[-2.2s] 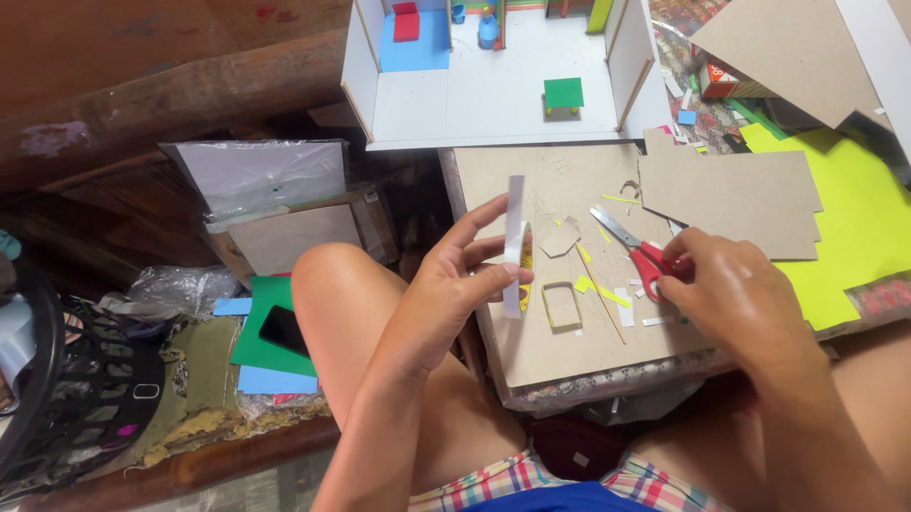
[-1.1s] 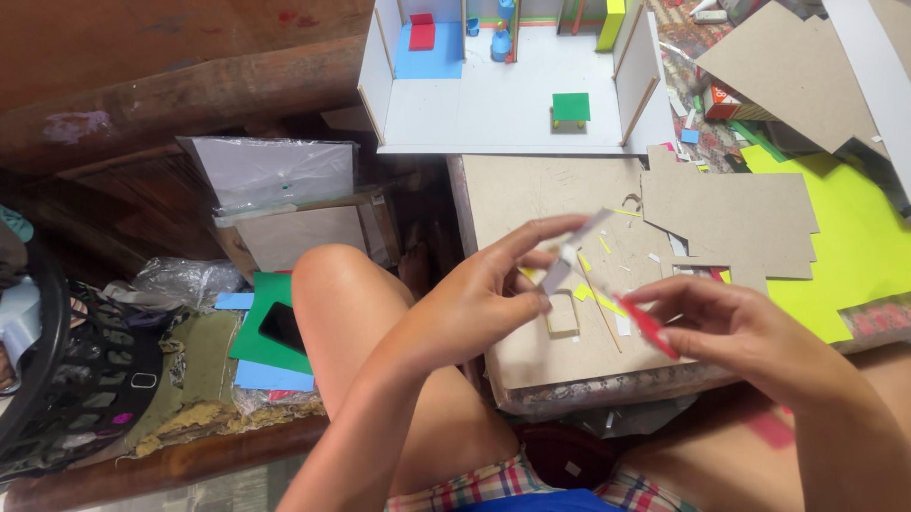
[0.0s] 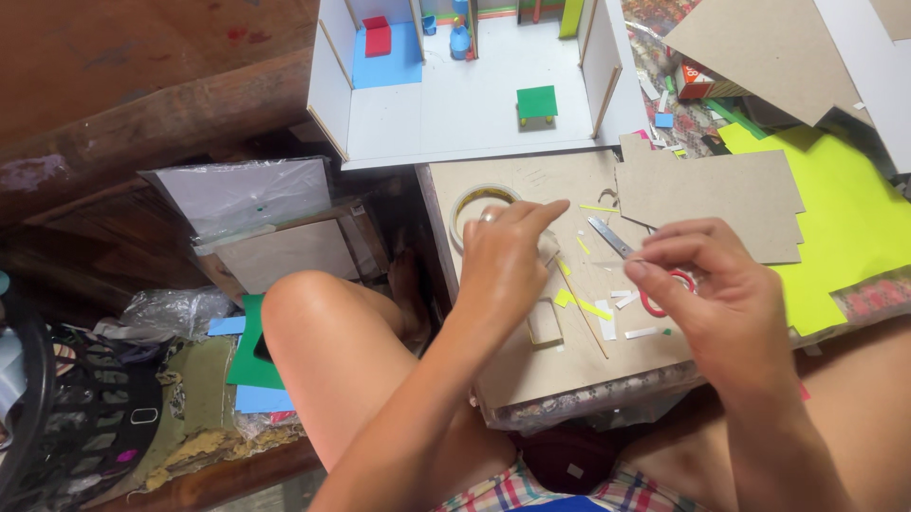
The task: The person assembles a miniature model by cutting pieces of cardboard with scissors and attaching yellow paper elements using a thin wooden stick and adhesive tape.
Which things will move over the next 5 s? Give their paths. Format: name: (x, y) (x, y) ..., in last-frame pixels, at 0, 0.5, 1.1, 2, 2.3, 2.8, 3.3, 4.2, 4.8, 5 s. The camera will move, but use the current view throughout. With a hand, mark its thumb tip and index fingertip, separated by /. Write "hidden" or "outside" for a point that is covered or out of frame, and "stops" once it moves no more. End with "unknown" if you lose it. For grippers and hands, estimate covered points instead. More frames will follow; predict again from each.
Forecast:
small gray-brown cardboard piece: (548, 249) (579, 232) (599, 265) (603, 270) (587, 273) (614, 305) (618, 301) (593, 322) (593, 348) (592, 345)
long white strip of tape: (609, 265) (600, 269) (588, 275) (593, 277) (586, 274) (607, 310) (608, 308) (583, 324) (581, 339) (581, 338)
left hand: (541, 254)/(563, 215) (564, 232)/(562, 208) (566, 283)/(572, 251) (574, 290)/(576, 265) (562, 291)/(561, 266) (587, 314)/(591, 293) (566, 311)/(570, 281) (582, 335)/(586, 320) (583, 356)/(582, 348) (582, 354)/(579, 347)
right hand: (632, 272)/(634, 263) (699, 273)/(701, 261) (627, 280)/(626, 268) (624, 285)/(625, 265) (619, 294)/(648, 231) (640, 299)/(628, 293) (645, 302)/(645, 286) (611, 337)/(610, 313) (613, 356)/(609, 332) (614, 358)/(607, 334)

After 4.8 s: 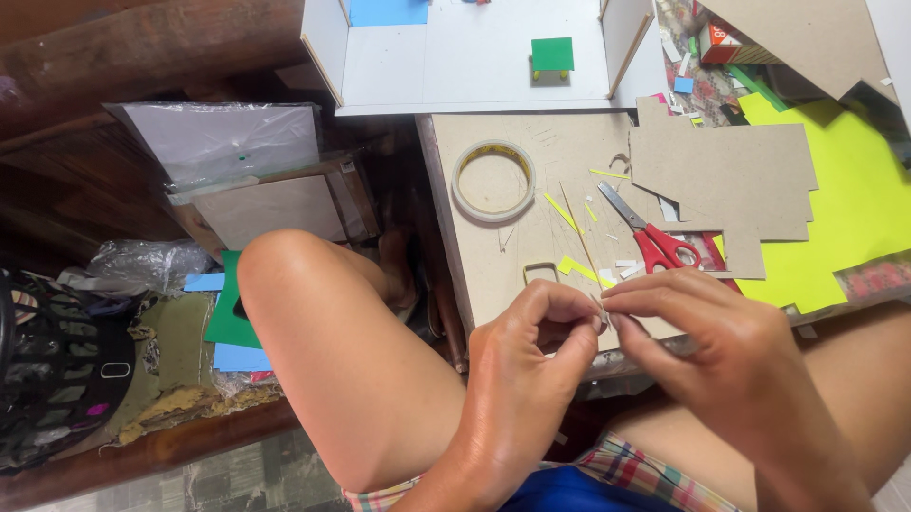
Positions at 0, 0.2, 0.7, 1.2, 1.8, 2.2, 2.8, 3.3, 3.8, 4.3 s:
small gray-brown cardboard piece: (599, 317) (598, 314) (603, 301) (589, 311) (603, 333) (608, 353) (616, 357) (609, 369) (614, 375) (618, 378)
long white strip of tape: (598, 306) (597, 304) (608, 293) (596, 220) (608, 222) stops
left hand: (591, 325)/(589, 316) (590, 323)/(587, 315) (585, 318)/(581, 308) (550, 301)/(560, 289) (579, 313)/(585, 303) (584, 335)/(599, 327) (609, 344)/(603, 329) (603, 344)/(606, 342) (598, 349)/(611, 346) (597, 355)/(610, 346)
right hand: (622, 326)/(620, 300) (623, 328)/(617, 303) (626, 309)/(626, 297) (682, 256)/(675, 225) (633, 322)/(619, 301) (662, 324)/(635, 315) (639, 346)/(637, 347) (632, 347)/(630, 346) (636, 373)/(637, 355) (651, 385)/(649, 355)

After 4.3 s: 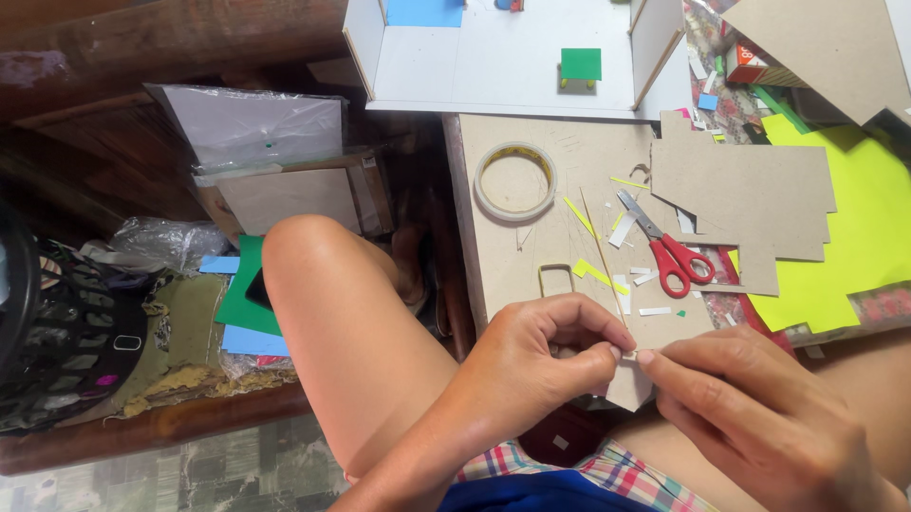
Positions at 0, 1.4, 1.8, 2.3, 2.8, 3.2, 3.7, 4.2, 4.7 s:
small gray-brown cardboard piece: (628, 381) (652, 379) (648, 381) (635, 384) (633, 392) (631, 411) (621, 397) (617, 399) (614, 395)
left hand: (609, 356)/(622, 349) (642, 368)/(641, 344) (647, 366)/(638, 352) (626, 358)/(628, 360) (616, 374)/(621, 366) (620, 414)/(623, 405) (614, 388)/(609, 378) (608, 379)/(610, 376) (602, 381)/(610, 376)
right hand: (660, 391)/(660, 360) (679, 382)/(678, 368) (676, 377)/(671, 365) (659, 384)/(656, 369) (663, 417)/(656, 374) (652, 415)/(641, 396) (634, 397)/(635, 393) (644, 419)/(638, 395) (645, 411)/(641, 384)

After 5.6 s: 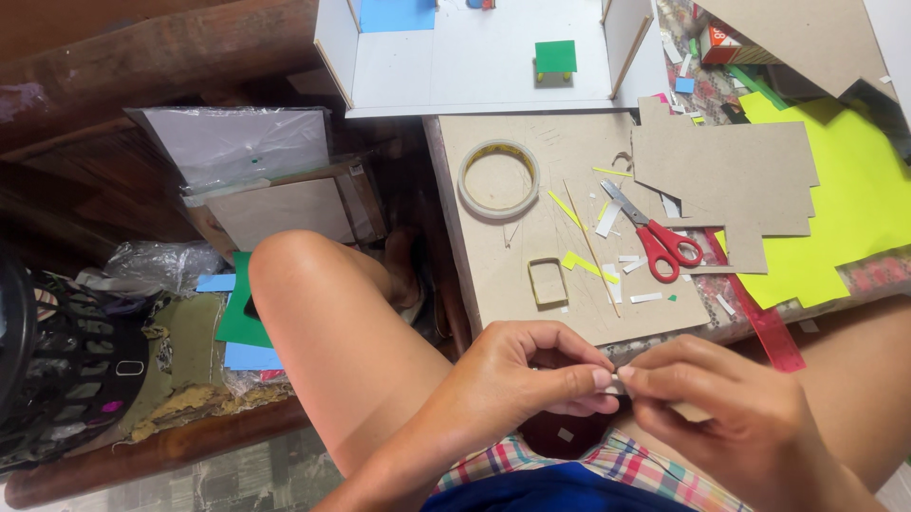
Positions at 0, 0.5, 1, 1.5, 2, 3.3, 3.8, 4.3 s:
small gray-brown cardboard piece: (612, 384) (611, 383) (611, 385) (631, 369) (627, 370) (585, 349) (590, 350) (592, 353)
left hand: (595, 372)/(600, 370) (596, 371)/(602, 368) (593, 374)/(595, 364) (618, 395)/(620, 370) (613, 387)/(608, 364) (584, 350)/(581, 336) (575, 346)/(577, 337) (608, 363)/(599, 316)
right hand: (639, 409)/(639, 383) (646, 415)/(632, 387) (637, 398)/(634, 374) (646, 391)/(650, 370) (638, 391)/(646, 376) (601, 370)/(589, 347) (596, 373)/(590, 351) (609, 373)/(608, 351)

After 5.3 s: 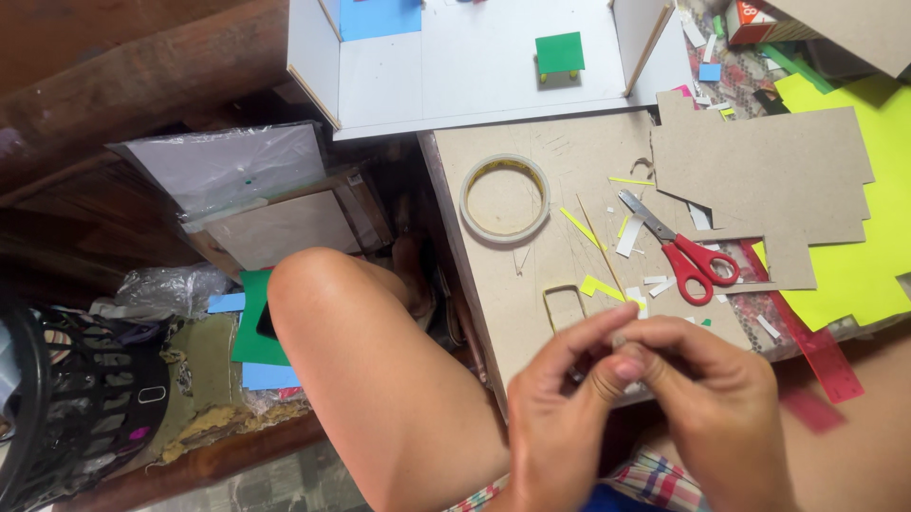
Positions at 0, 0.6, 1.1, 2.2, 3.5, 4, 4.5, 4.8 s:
red-handled scissors: (675, 245) (675, 245) (675, 245) (675, 245) (675, 245) (675, 245) (664, 230) (658, 239)
roll of white adhesive tape: (504, 199) (504, 199) (504, 199) (504, 199) (504, 199) (510, 173) (479, 184) (481, 189)
small gray-brown cardboard piece: (619, 351) (619, 355) (629, 369) (567, 390) (595, 318) (603, 249) (589, 250) (589, 250)
left hand: (633, 361)/(625, 314) (606, 359)/(615, 340) (642, 392)/(631, 346) (556, 381)/(551, 380) (557, 312)/(554, 304) (518, 221)/(531, 186) (483, 208)/(478, 157) (481, 211)/(477, 162)
right hand: (634, 352)/(626, 340) (630, 364)/(612, 345) (637, 375)/(640, 371) (575, 398)/(579, 389) (608, 331)/(596, 320) (632, 252)/(631, 237) (685, 271)/(692, 249) (697, 275)/(699, 243)

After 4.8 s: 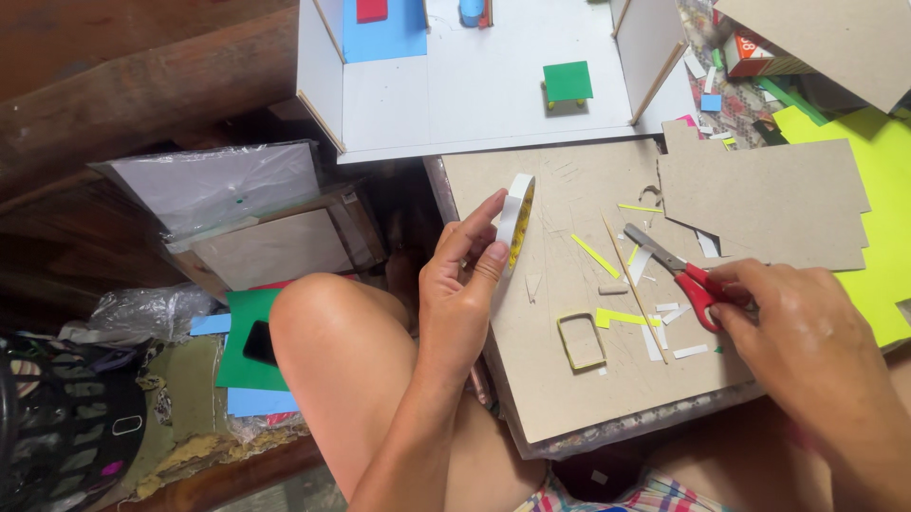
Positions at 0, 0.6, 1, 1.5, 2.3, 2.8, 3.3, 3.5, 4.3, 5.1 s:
red-handled scissors: (688, 276) (690, 297) (700, 392) (735, 403) (756, 403) (753, 396) (749, 394) (754, 394) (804, 347) (787, 310)
roll of white adhesive tape: (512, 228) (519, 265) (575, 325) (605, 361) (635, 379) (631, 380) (621, 358) (612, 348) (536, 234) (536, 234)
short white piece of tape: (520, 186) (536, 225) (598, 272) (640, 313) (670, 337) (667, 344) (620, 304) (620, 299) (578, 240) (650, 258)
left hand: (506, 246)/(502, 196) (497, 256)/(507, 207) (562, 318)/(586, 253) (612, 367)/(631, 289) (653, 386)/(678, 311) (654, 389)/(682, 326) (647, 388)/(679, 282) (647, 377)/(643, 235) (585, 247)/(582, 234) (631, 283)/(640, 269)
right hand: (720, 308)/(721, 276) (740, 339)/(712, 291) (750, 435)/(691, 353) (773, 433)/(715, 354) (775, 418)/(730, 350) (773, 411)/(733, 349) (758, 421)/(734, 333) (758, 415)/(731, 324) (747, 354)/(764, 284) (762, 318)/(770, 300)

